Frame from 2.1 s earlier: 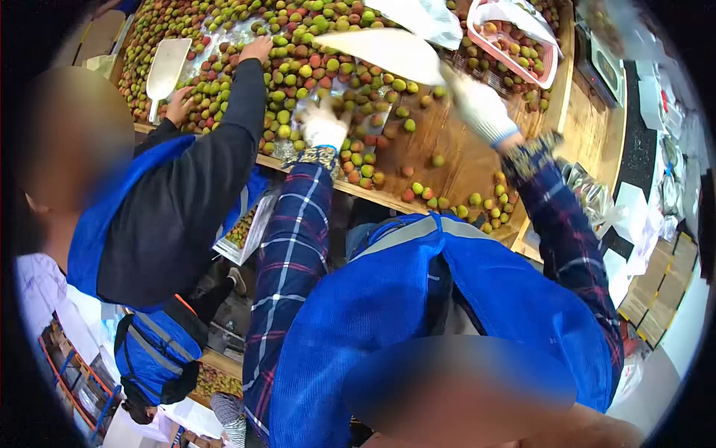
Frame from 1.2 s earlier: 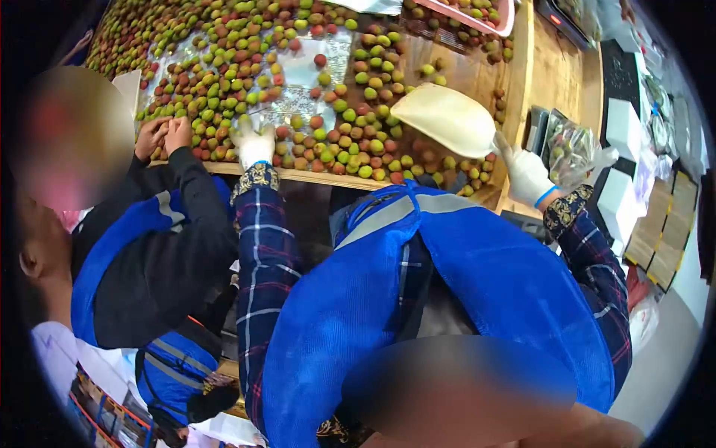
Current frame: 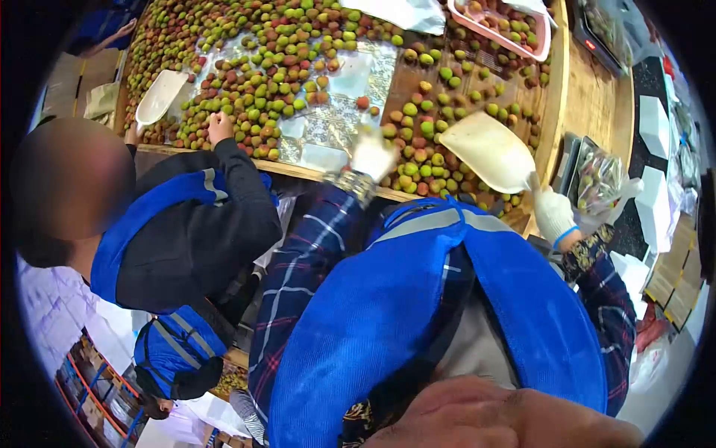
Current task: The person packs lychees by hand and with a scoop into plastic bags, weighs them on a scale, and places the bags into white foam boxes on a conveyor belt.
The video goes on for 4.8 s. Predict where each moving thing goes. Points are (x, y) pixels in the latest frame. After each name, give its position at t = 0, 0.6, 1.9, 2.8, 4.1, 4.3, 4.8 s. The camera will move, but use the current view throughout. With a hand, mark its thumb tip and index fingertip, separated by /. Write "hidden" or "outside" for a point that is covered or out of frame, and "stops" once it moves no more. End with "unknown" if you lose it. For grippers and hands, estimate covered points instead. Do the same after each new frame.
white plastic scoop: (490, 151) (322, 37) (531, 127) (523, 95) (510, 82) stops
clear plastic bag of lychees: (600, 186) (600, 186) (600, 186) (600, 186) (609, 166) (622, 173) (614, 163)
left hand: (395, 146)/(380, 134) (305, 89)/(282, 79) (464, 155)/(458, 127) (480, 172)/(479, 154) (657, 171)/(653, 173) (674, 164)/(671, 169) (664, 151)/(664, 158)
right hand: (543, 204)/(536, 170) (360, 25)/(384, 48) (541, 196)/(546, 179) (529, 147)/(514, 143) (655, 190)/(648, 181) (678, 202)/(675, 196) (678, 210)/(674, 207)

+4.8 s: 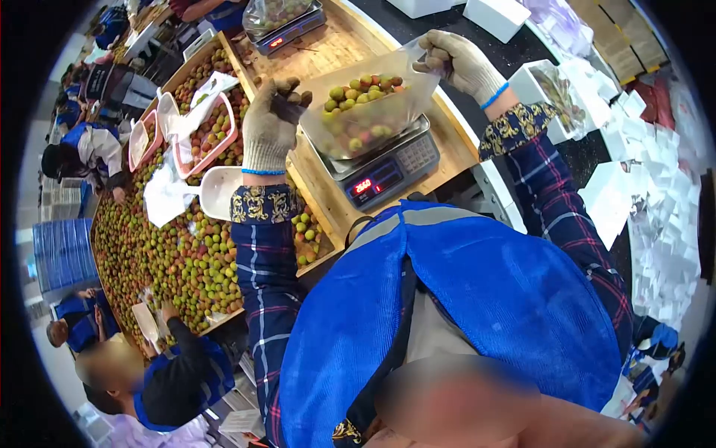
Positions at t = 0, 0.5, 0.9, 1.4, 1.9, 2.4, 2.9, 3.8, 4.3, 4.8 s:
clear plastic bag of lychees: (362, 112) (351, 122) (366, 135) (366, 135) (366, 135) (366, 135) (366, 135) (366, 135) (382, 139) (381, 148)
handful of lychees: hidden hidden hidden hidden hidden hidden hidden (327, 170) (408, 132) hidden
left hand: (267, 83)/(279, 82) (266, 113)/(279, 112) (272, 181)/(271, 180) (306, 219)/(287, 195) (303, 215)/(290, 202) (305, 218)/(292, 208) (303, 215)/(293, 207) (345, 168)/(330, 134) (411, 138)/(409, 113) (396, 152)/(386, 116)
right hand: (427, 36)/(420, 45) (419, 66)/(411, 69) (452, 83)/(451, 79) (458, 142)/(460, 133) (458, 159)/(461, 149) (463, 173)/(465, 164) (456, 184)/(458, 171) (422, 132)/(449, 93) (447, 107)/(443, 110) (445, 138)/(455, 117)

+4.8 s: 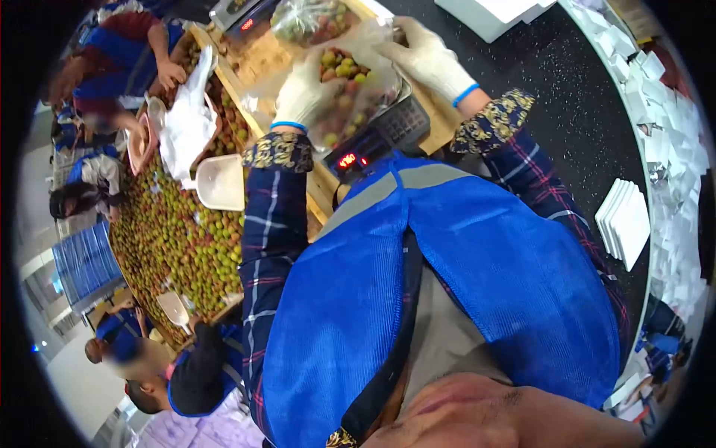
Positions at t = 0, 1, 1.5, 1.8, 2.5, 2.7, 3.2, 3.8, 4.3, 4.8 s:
clear plastic bag of lychees: (349, 90) (340, 89) (340, 89) (340, 89) (340, 89) (340, 89) (333, 82) (335, 92) stops
left hand: (343, 80)/(325, 50) (278, 141)/(271, 130) (333, 79)/(332, 69) (294, 96)/(283, 81) (271, 202)/(249, 194) (279, 139)/(242, 135) (245, 71)/(248, 76) (305, 64)/(297, 58) (295, 82)/(293, 81) (293, 82)/(290, 76)
right hand: (377, 46)/(391, 28) (436, 106)/(451, 85) (457, 108)/(470, 91) (457, 112)/(468, 95) (435, 119)/(447, 96) (370, 85)/(373, 62) (314, 51)/(307, 40) (294, 90)/(300, 91) (304, 68)/(299, 83) (307, 75)/(300, 84)

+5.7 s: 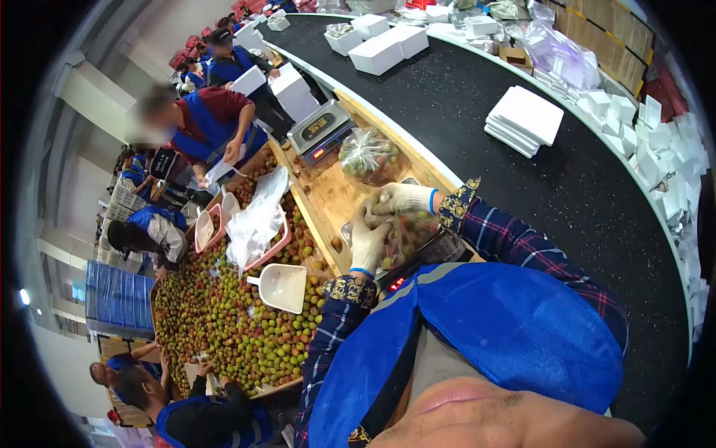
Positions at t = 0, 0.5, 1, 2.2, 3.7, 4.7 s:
clear plastic bag of lychees: (398, 231) (389, 234) (390, 235) (393, 236) (332, 195) (332, 193)
left hand: (383, 222)/(366, 203) (377, 213)/(378, 211) (380, 212)/(385, 210) (379, 216)/(375, 204) (330, 175)/(331, 178) (347, 340)/(348, 340)
right hand: (375, 213)/(372, 212) (383, 216)/(375, 211) (384, 210)/(378, 206) (384, 212)/(385, 216) (439, 195)/(443, 180) (450, 204)/(458, 191)

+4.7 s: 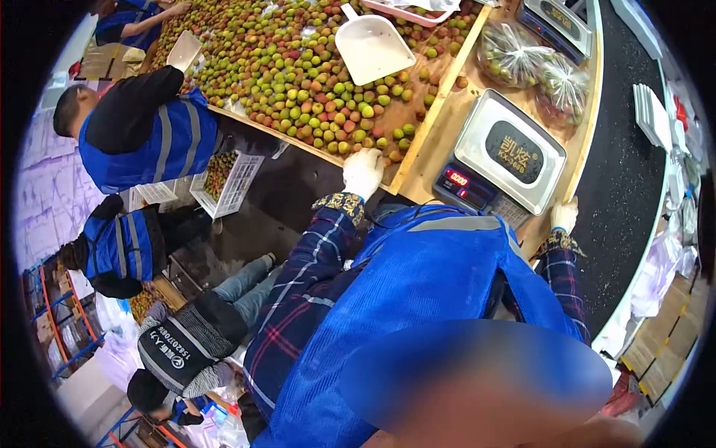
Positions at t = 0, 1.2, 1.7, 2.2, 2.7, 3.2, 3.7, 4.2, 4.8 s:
left hand: (380, 157)/(378, 156) (387, 152)/(384, 148) (319, 116)/(321, 117) (292, 109)/(294, 106) (265, 75)/(259, 70) (275, 101)/(273, 96) stops
right hand: (558, 196)/(569, 200) (489, 210)/(497, 194) (465, 220)/(476, 207) (414, 138)/(429, 125) (402, 124)/(414, 108) (406, 123)/(417, 111) (408, 122)/(415, 112) stops

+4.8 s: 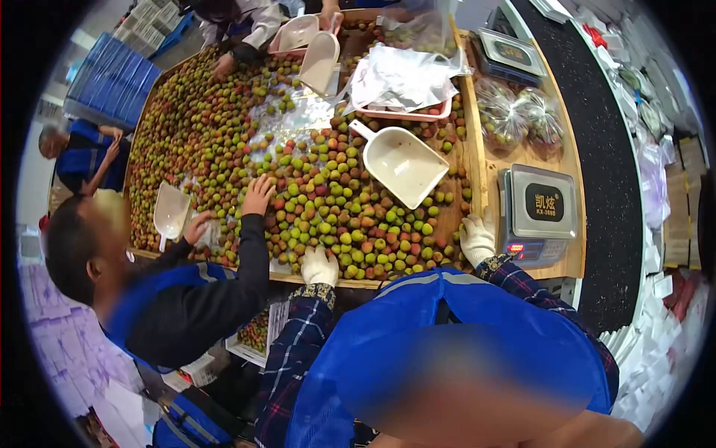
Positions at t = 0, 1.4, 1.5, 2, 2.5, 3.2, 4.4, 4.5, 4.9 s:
left hand: (329, 253)/(323, 251) (330, 254)/(324, 253) (330, 253)/(325, 253) (332, 254)/(325, 254) (331, 253)/(324, 248) (334, 253)/(328, 247) (330, 248)/(325, 241) (327, 241)/(322, 235) (324, 188)/(315, 180)
right hand: (464, 231)/(466, 221) (448, 114)/(459, 95) (444, 137)/(455, 113) (455, 219)/(460, 198) (459, 225)/(459, 213) stops

